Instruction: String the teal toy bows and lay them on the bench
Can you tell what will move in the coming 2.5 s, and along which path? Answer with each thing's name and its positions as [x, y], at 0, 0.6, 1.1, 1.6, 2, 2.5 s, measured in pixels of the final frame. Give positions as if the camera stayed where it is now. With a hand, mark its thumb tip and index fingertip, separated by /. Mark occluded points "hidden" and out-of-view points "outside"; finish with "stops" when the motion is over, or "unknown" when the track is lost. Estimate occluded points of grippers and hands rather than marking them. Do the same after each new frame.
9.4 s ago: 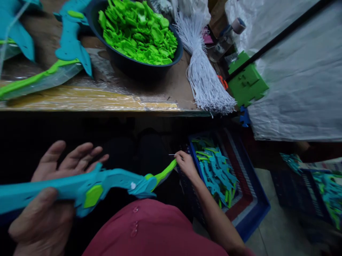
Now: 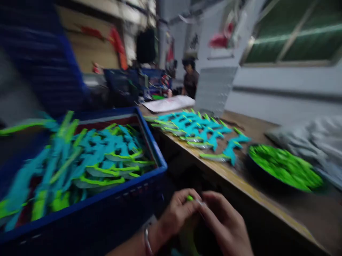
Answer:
teal toy bow with green limbs: [188, 231] [216, 216] [209, 200] [236, 228] [242, 232] [243, 235]
white bow string: [200, 203] [221, 197] [217, 188] [225, 200] [228, 201] [229, 206]
left hand: [200, 203]/[199, 208] [220, 193]/[217, 201] [218, 186]/[214, 195] [222, 192]/[217, 198] [224, 193]/[221, 197] [224, 195]/[219, 199]
right hand: [199, 208]/[199, 203] [223, 192]/[224, 200] [221, 193]/[218, 196] [232, 194]/[227, 192] [232, 192]/[229, 195] [230, 192]/[228, 195]

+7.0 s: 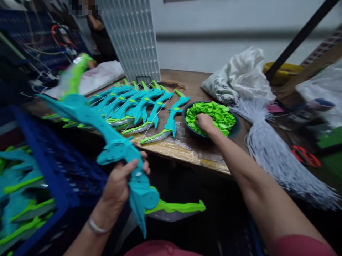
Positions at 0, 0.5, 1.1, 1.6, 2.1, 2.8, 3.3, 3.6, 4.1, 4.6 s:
teal toy bow with green limbs: [122, 149] [142, 161] [163, 186] [162, 191] [166, 189] [167, 192] [169, 199] [170, 194] [167, 198] [167, 179]
small green plastic clip: hidden [177, 139] [167, 193] [166, 196] [164, 201] [168, 204] [168, 212] [169, 203] [167, 209] [166, 187]
left hand: [140, 160]/[137, 146] [146, 169]/[162, 164] [178, 207]/[175, 197] [175, 208]/[175, 192] [170, 213]/[172, 188] [174, 210]/[173, 209] [173, 215]/[174, 211] [173, 208]/[173, 206] [170, 215]/[168, 215] [165, 183]/[172, 181]
right hand: [191, 118]/[194, 118] [181, 140]/[180, 138] [156, 199]/[170, 204] [170, 211]/[161, 199] [174, 205]/[165, 197] [170, 211]/[168, 195] [165, 210]/[171, 195] [166, 203]/[171, 190] [164, 209]/[167, 197] [163, 182]/[167, 180]

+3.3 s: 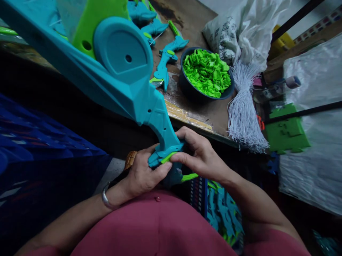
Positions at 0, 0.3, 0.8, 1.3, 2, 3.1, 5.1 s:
teal toy bow with green limbs: [168, 148] [166, 145] [162, 148] [162, 132] [160, 127] [159, 120] [148, 124]
small green plastic clip: [167, 158] [165, 152] [161, 156] [160, 139] [157, 126] [155, 121] [148, 129]
left hand: [170, 161]/[170, 158] [168, 156]/[165, 155] [164, 161]/[161, 162] [160, 134]/[166, 134] [156, 124]/[165, 127] [158, 125]/[163, 128] [135, 120]/[152, 105]
right hand: [168, 156]/[171, 144] [165, 151]/[167, 141] [162, 156]/[163, 147] [158, 134]/[160, 133] [154, 123]/[161, 131] [156, 125]/[159, 123] unknown

